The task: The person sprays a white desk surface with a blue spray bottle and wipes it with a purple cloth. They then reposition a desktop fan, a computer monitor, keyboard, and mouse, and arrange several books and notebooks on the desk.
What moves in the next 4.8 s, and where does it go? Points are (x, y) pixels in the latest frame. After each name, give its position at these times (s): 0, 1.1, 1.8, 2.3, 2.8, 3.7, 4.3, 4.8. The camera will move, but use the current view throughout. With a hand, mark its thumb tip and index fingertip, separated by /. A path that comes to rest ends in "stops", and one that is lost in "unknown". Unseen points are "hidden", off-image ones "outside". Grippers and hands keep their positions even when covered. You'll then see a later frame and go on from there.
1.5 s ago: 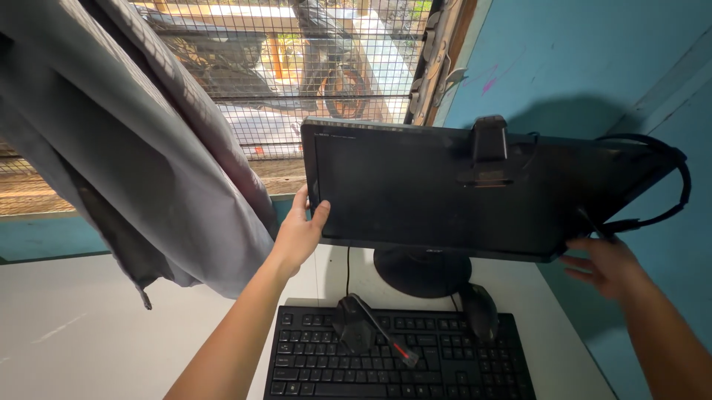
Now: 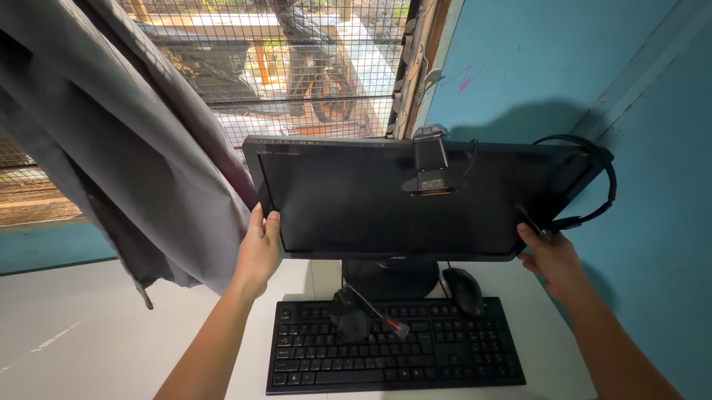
black keyboard: (394, 344) (392, 348) (390, 358) (383, 353) (380, 364) (389, 362) stops
black gooseneck microphone: (350, 316) (350, 316) (350, 316) (349, 310) (243, 332) (212, 358) (210, 371) (204, 398)
left hand: (275, 216)/(260, 206) (280, 333)/(272, 324) (281, 345)/(273, 332) (362, 256)/(348, 243) (244, 290)/(250, 278) (198, 331)/(204, 327) (196, 355)/(205, 343) (196, 366)/(200, 359)
right hand: (518, 227)/(529, 232) (490, 336)/(490, 341) (491, 352)/(495, 356) (468, 344)/(490, 321) (402, 355)/(420, 321) (300, 373)/(306, 332) outside/(234, 336) (220, 392)/(232, 338)

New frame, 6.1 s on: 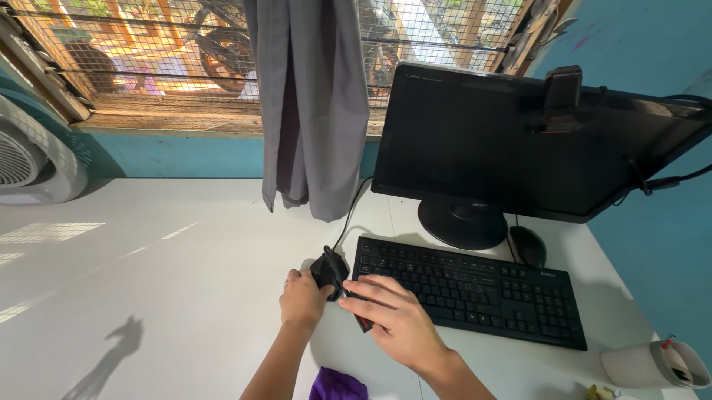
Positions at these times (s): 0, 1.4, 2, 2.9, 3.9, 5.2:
black computer mouse: (528, 246) (530, 231) (594, 301) (608, 297) (615, 311) (615, 311)
left hand: (332, 290)/(311, 281) (455, 311)/(445, 290) (496, 317)/(482, 296) (474, 321)/(463, 296) outside/(549, 384) outside
right hand: (374, 317)/(343, 303) (527, 240)/(534, 221) (593, 306)/(611, 300) (619, 279)/(641, 254) outside outside

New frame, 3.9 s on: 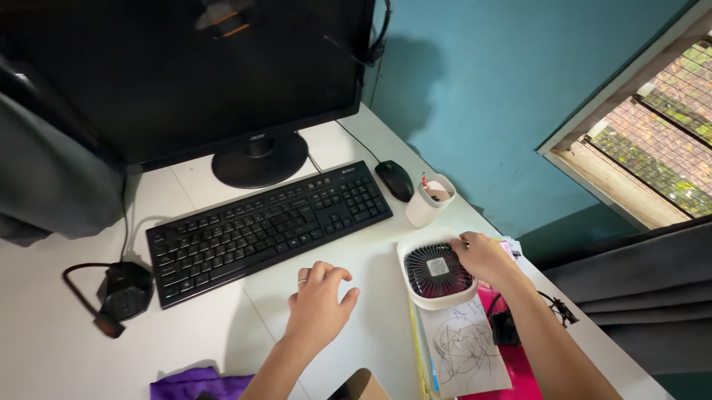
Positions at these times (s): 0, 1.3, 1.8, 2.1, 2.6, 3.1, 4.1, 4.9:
small white desk fan: (437, 270) (339, 347) outside outside outside outside (432, 133) (397, 133)
left hand: (356, 297)/(348, 282) (331, 375)/(320, 327) outside outside outside outside (355, 294)/(336, 277) (363, 280)/(342, 267)
right hand: (454, 240)/(463, 241) (359, 373)/(342, 301) outside/(356, 379) outside outside outside (449, 124)/(453, 111) (413, 131)/(424, 111)

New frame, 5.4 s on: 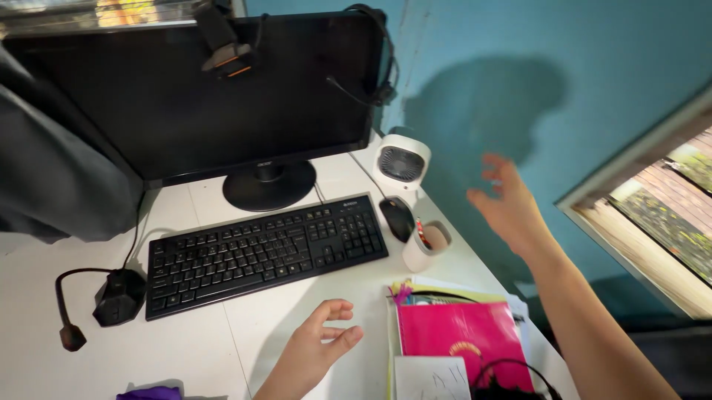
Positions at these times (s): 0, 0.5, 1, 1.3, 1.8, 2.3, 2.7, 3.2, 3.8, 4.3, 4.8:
bunch of black toothed headbands: (512, 384) (500, 391) (421, 335) (314, 314) outside outside outside outside outside outside outside
left hand: (360, 330)/(350, 309) (387, 373)/(379, 351) outside/(320, 372) outside/(236, 399) outside outside outside outside outside outside outside
right hand: (471, 195)/(489, 161) outside/(489, 367) (419, 390)/(412, 321) (295, 369)/(289, 299) outside outside outside outside outside outside outside

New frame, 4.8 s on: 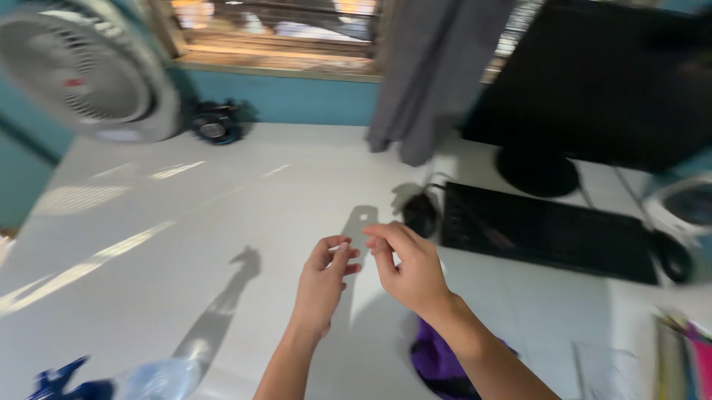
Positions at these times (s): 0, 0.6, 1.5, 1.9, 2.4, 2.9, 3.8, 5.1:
white printed paper with scribbled back: (607, 372) (588, 390) outside outside (660, 385) (639, 366) (631, 340) outside
large pink notebook: (702, 367) (702, 367) (702, 367) outside (617, 374) (587, 357) stops
orange steno pad: hidden hidden hidden hidden outside outside (587, 369) (627, 370)
left hand: (346, 246)/(351, 241) (523, 345)/(520, 341) outside/(681, 399) outside/(661, 369) (611, 342)/(591, 319) (577, 325)/(561, 308) (549, 280)/(518, 272) outside/(683, 382)
right hand: (377, 236)/(369, 229) (544, 394)/(582, 351) outside outside outside outside (617, 391)/(625, 370) outside

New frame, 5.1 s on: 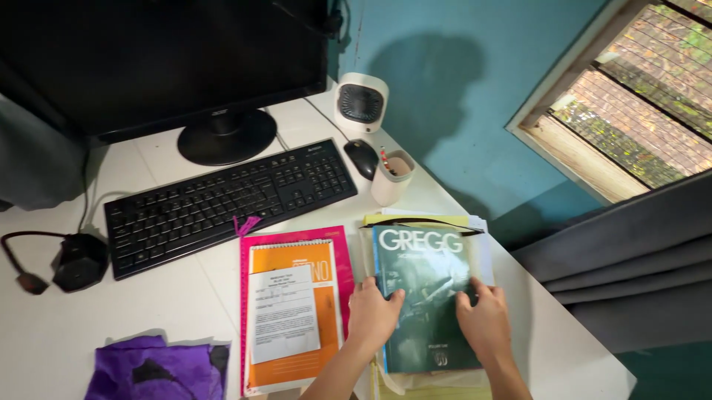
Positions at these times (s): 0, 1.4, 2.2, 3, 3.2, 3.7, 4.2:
green Gregg shorthand book: (427, 298) (395, 261) (418, 253) (389, 251) (449, 263) (436, 290) (436, 290)
small pink notebook with stained notepad: hidden (442, 323) (450, 319) (489, 310) (587, 304) (524, 311) (454, 318)
left hand: (401, 291)/(379, 282) (351, 257)/(335, 243) (354, 245)/(349, 230) (336, 242)/(330, 227) (380, 253)/(376, 239) (412, 270)/(396, 260) (430, 296)/(417, 281)
right hand: (462, 295)/(474, 280) (451, 305)/(476, 298) (437, 300)/(483, 285) (513, 286)/(524, 278) (610, 292)/(625, 280) (564, 285)/(561, 265) (472, 309)/(479, 276)

